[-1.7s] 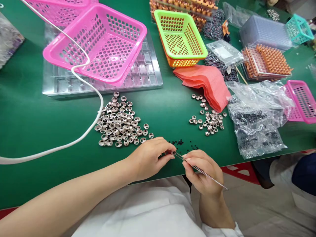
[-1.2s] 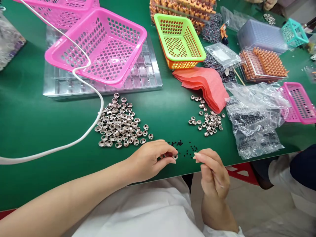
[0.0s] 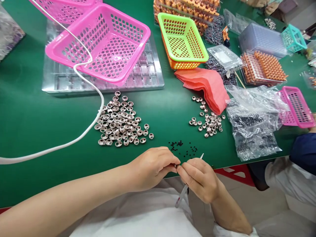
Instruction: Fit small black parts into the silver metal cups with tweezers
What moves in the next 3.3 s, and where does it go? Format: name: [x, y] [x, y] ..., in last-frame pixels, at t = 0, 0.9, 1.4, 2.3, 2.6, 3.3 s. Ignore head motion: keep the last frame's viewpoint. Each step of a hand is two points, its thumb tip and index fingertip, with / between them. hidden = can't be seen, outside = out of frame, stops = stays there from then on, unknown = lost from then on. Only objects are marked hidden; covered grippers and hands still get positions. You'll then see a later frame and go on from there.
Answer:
metal tweezers: [188, 184] [190, 187] [188, 187] [222, 166] [219, 164] [204, 176]
silver metal cup: [177, 167] [178, 168] [177, 168] [177, 160] [175, 154] [174, 154]
left hand: [178, 166]/[181, 168] [180, 169]/[182, 170] [179, 169]/[182, 171] [176, 162]/[178, 159] [174, 156]/[176, 155] [174, 156]/[175, 155]
right hand: [187, 177]/[176, 172] [187, 179]/[178, 172] [185, 178]/[177, 173] [233, 172]/[209, 154] [217, 164]/[209, 158] [190, 170]/[192, 167]

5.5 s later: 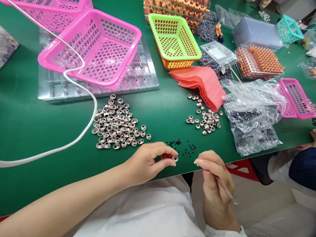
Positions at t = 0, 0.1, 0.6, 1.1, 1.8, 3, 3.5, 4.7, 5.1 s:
metal tweezers: [219, 180] [207, 183] [193, 187] [191, 191] [190, 192] hidden [216, 162] [201, 171] [212, 163]
silver metal cup: [175, 158] [176, 160] [177, 166] [177, 168] [176, 168] [175, 160] [173, 152] stops
left hand: [175, 160]/[178, 159] [175, 162]/[179, 159] [177, 167]/[181, 165] [177, 169]/[181, 167] [177, 170]/[181, 169] [175, 163]/[177, 160] [171, 154]/[174, 152] stops
right hand: [205, 170]/[198, 164] [193, 170]/[189, 165] [184, 175]/[177, 170] [187, 178]/[176, 171] [187, 181]/[176, 174] unknown

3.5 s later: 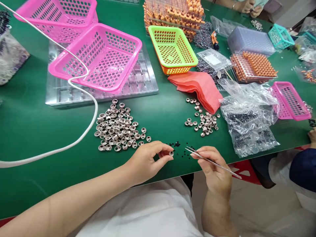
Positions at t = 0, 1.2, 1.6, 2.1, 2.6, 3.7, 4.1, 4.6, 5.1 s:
metal tweezers: [213, 163] [198, 171] [210, 163] [212, 164] [208, 164] [206, 165] [213, 173] [202, 174] [202, 176]
right hand: [202, 160]/[200, 155] [185, 166]/[185, 164] [196, 159]/[198, 158] [200, 161]/[201, 157] [197, 162]/[197, 159] [196, 162]/[196, 158] [197, 165]/[199, 163] [188, 169]/[188, 166] [189, 170]/[188, 166]

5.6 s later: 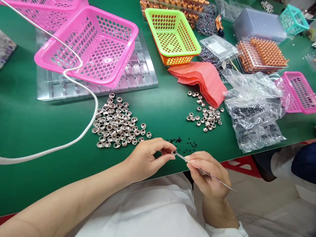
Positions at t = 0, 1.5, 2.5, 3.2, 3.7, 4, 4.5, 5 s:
metal tweezers: [206, 173] [210, 178] [189, 184] [189, 185] [188, 187] [190, 187] [189, 185] [189, 188]
silver metal cup: [174, 153] [176, 156] [177, 166] stops
left hand: [173, 155]/[176, 152] [176, 158]/[179, 156] [178, 167]/[182, 167] [178, 167]/[182, 166] [176, 168]/[181, 167] [177, 168]/[181, 167] [176, 167]/[180, 166] [177, 168]/[181, 169]
right hand: [191, 166]/[192, 163] [194, 167]/[190, 160] [188, 179]/[176, 173] [188, 178]/[178, 171] [188, 179]/[177, 174] [189, 179]/[178, 173] [187, 178]/[178, 171] [190, 181]/[178, 174]

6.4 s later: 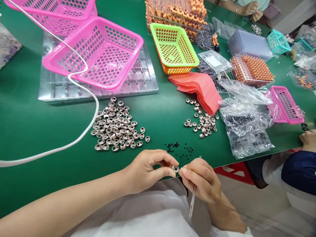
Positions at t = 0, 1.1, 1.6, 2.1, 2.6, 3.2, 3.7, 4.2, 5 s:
metal tweezers: [195, 189] [186, 192] [189, 192] [184, 190] [183, 190] [209, 179] [213, 177] [221, 174] [220, 157]
silver metal cup: [176, 169] [175, 172] [176, 172] [174, 172] [173, 173] [174, 166] [168, 153] hidden hidden
left hand: [175, 172]/[176, 169] [175, 174]/[179, 171] [175, 174]/[179, 171] [171, 173]/[177, 174] [171, 173]/[176, 175] [173, 170]/[175, 166] [165, 154]/[168, 153] [130, 131]/[126, 131] [186, 127]/[184, 122]
right hand: [184, 173]/[182, 172] [187, 186]/[175, 177] [184, 182]/[177, 179] [185, 186]/[173, 179] [181, 182]/[171, 180] [192, 168]/[195, 168] [199, 166]/[200, 167] [209, 165]/[209, 165] [230, 159]/[213, 156]

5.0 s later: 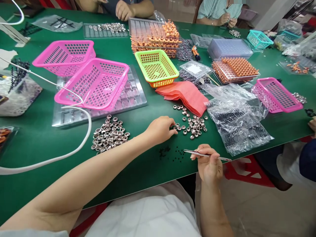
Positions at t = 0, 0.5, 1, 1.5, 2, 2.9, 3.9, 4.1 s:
metal tweezers: [207, 155] [206, 154] [196, 158] [191, 164] [182, 171] [204, 159] [198, 166] [198, 166]
silver metal cup: [175, 128] [168, 145] [157, 155] [158, 157] [159, 159] [160, 155] stops
left hand: [176, 131]/[174, 127] [166, 146]/[169, 145] [158, 156]/[165, 149] [162, 163]/[157, 159] [164, 165]/[158, 159] [159, 157]/[161, 156] stops
right hand: [217, 155]/[200, 154] [200, 153]/[198, 151] [189, 158]/[188, 155] [183, 164]/[183, 159] [173, 169]/[170, 164] [196, 158]/[197, 155] [189, 163]/[189, 161] [188, 164]/[189, 162]

